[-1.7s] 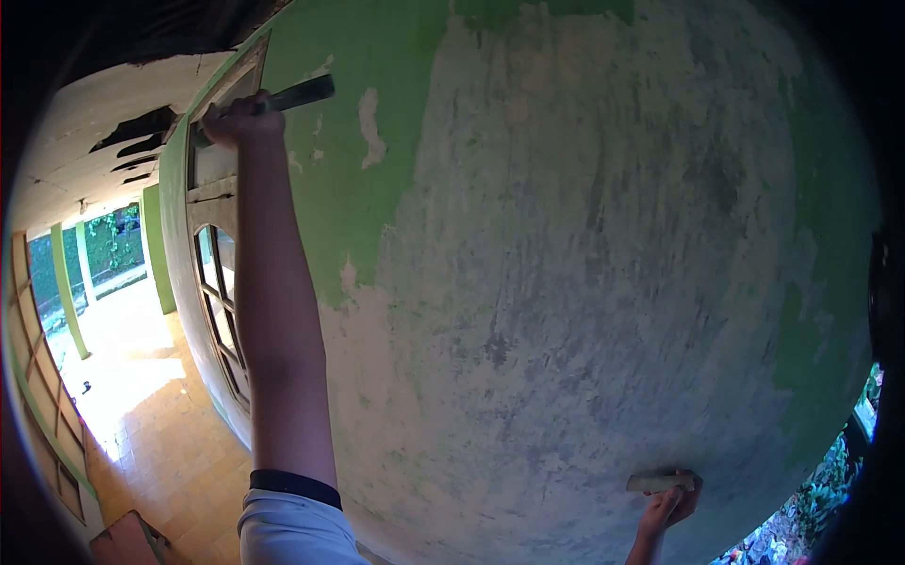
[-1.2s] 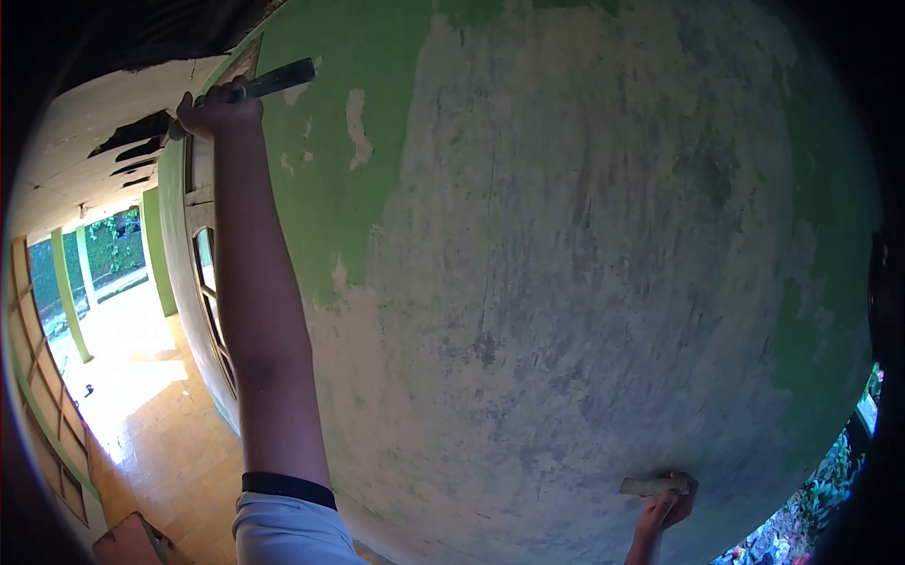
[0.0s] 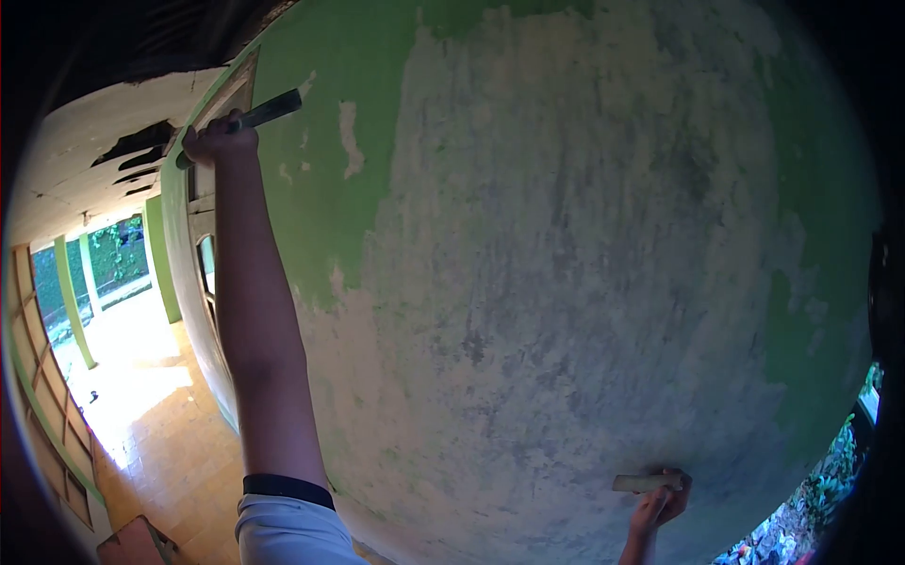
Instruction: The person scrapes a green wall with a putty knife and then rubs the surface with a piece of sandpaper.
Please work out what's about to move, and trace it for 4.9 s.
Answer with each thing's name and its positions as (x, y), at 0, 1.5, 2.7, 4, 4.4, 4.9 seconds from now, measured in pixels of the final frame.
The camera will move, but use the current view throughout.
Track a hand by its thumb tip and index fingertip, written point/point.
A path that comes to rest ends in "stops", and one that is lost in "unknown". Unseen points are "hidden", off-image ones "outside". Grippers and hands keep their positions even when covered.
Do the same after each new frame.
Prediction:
putty knife with green handle: (238, 124) (330, 446) outside (480, 420) (377, 114) outside
folded strip of sandpaper: (646, 483) (645, 488) outside (352, 531) (336, 534) (295, 532)
left hand: (197, 124)/(209, 126) (316, 422)/(320, 436) outside (364, 543)/(367, 540) (346, 547)/(350, 543) (305, 543)/(310, 540)
right hand: (665, 489)/(666, 475) (663, 491)/(662, 477) outside (473, 406)/(502, 363) (354, 52)/(370, 50) outside/(351, 13)

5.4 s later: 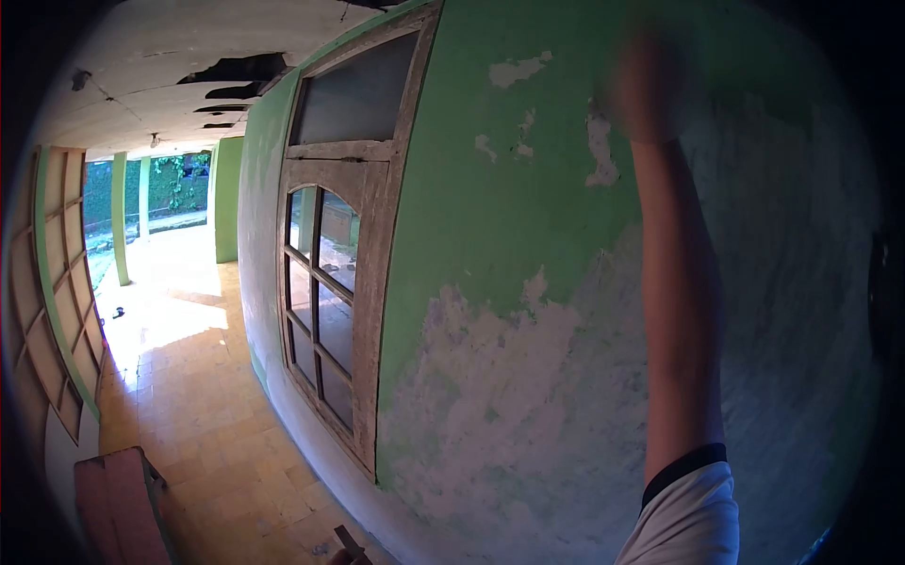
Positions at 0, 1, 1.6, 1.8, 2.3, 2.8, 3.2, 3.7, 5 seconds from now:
putty knife with green handle: hidden hidden outside (684, 6) (650, 27) (691, 10) (690, 23) (614, 56) (635, 79)
folded strip of sandpaper: (349, 544) (340, 550) (330, 550) (327, 552) (318, 556) (313, 563) (314, 557) (312, 555) (320, 554)
left hand: (360, 556)/(363, 550) (352, 564)/(354, 559) (344, 564)/(348, 562) unknown
right hand: (636, 16)/(647, 32) (628, 3)/(637, 14) outside unknown

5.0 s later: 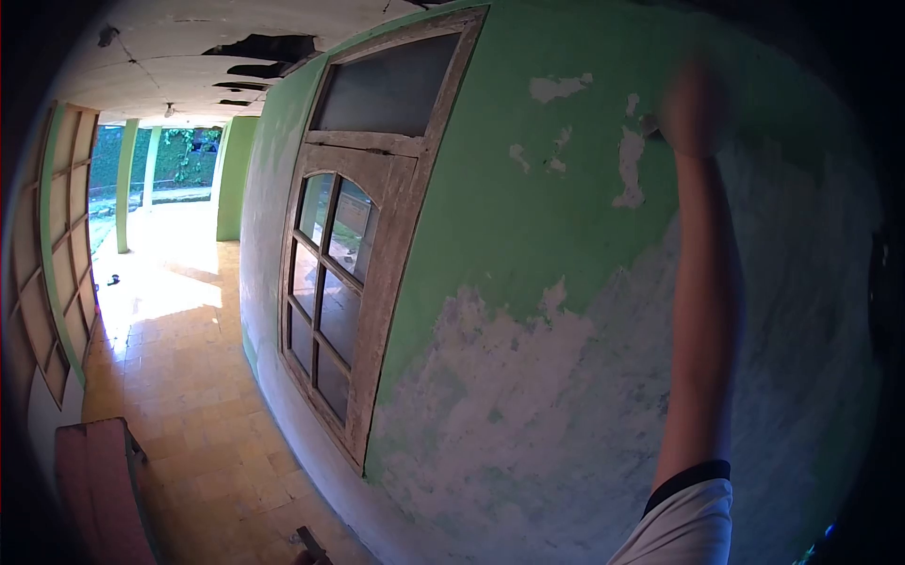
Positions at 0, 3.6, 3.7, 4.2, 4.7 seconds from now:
putty knife with green handle: (673, 116) (621, 73) (613, 79) (597, 82) (581, 85)
folded strip of sandpaper: (311, 544) (306, 519) stops
left hand: (322, 558)/(326, 554) (316, 535)/(319, 535) stops
right hand: (688, 45)/(697, 62) (573, 48)/(587, 71) (563, 57)/(576, 78) (549, 52)/(560, 73) (547, 56)/(561, 76)

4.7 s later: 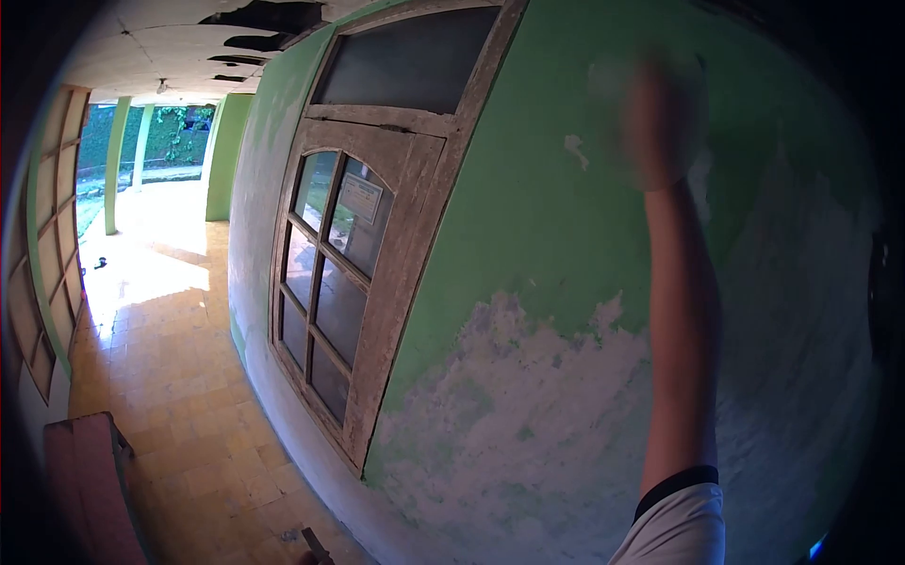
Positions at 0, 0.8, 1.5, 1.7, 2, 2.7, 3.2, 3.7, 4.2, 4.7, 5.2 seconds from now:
putty knife with green handle: (682, 88) (674, 82) (688, 78) (662, 94) (641, 106) (606, 122) (668, 92) (614, 128) (675, 98) (611, 144) (620, 148)
right hand: (648, 47)/(659, 72) (643, 36)/(658, 65) (654, 38)/(671, 63) (641, 47)/(653, 74) (637, 50)/(650, 76) (596, 48)/(617, 75) (625, 56)/(635, 79) (620, 64)/(630, 90) (636, 53)/(643, 81) (616, 75)/(625, 100) (624, 71)/(634, 96)

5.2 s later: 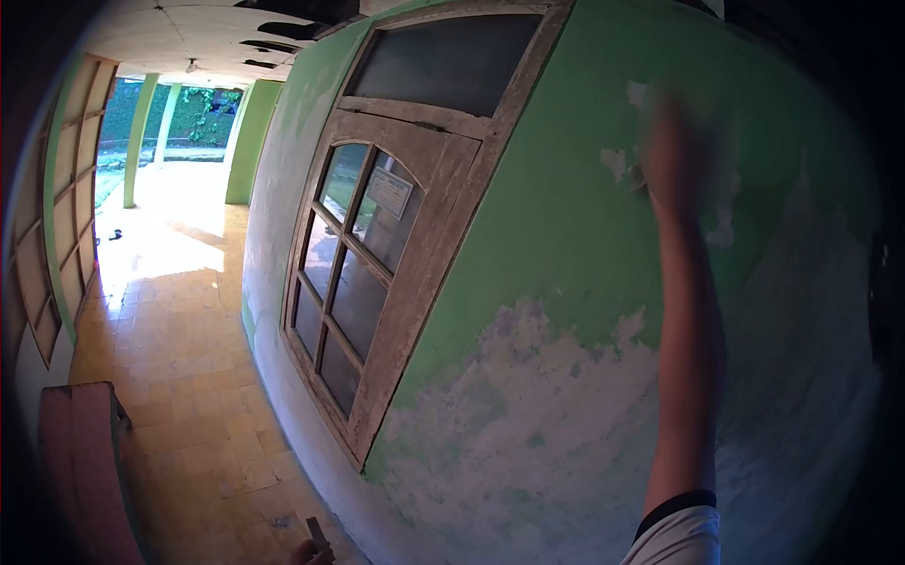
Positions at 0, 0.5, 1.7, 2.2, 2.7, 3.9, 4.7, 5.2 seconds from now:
putty knife with green handle: (658, 167) (647, 137) (716, 112) (613, 522) outside outside hidden hidden
folded strip of sandpaper: (318, 537) (316, 537) (314, 535) (387, 554) (457, 562) outside outside outside
right hand: (668, 93)/(674, 118) (655, 63)/(663, 91) (712, 60)/(719, 94) unknown

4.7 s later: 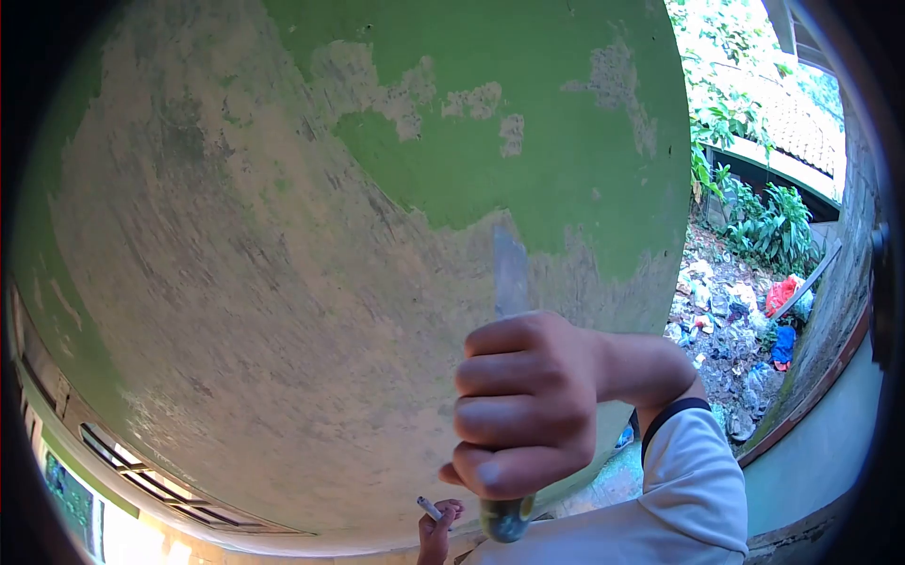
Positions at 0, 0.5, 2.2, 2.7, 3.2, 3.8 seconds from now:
putty knife with green handle: (508, 381) (497, 248) (523, 259) (479, 214) (516, 276) (520, 252)
folded strip of sandpaper: (430, 508) (428, 524) (448, 517) stops
left hand: (451, 512)/(457, 511) (447, 519)/(453, 514) (468, 511)/(477, 509) stops
right hand: (465, 455)/(498, 434) (449, 300)/(483, 276) (472, 299)/(504, 275) (428, 265)/(454, 238) (467, 330)/(502, 314) (458, 295)/(498, 272)

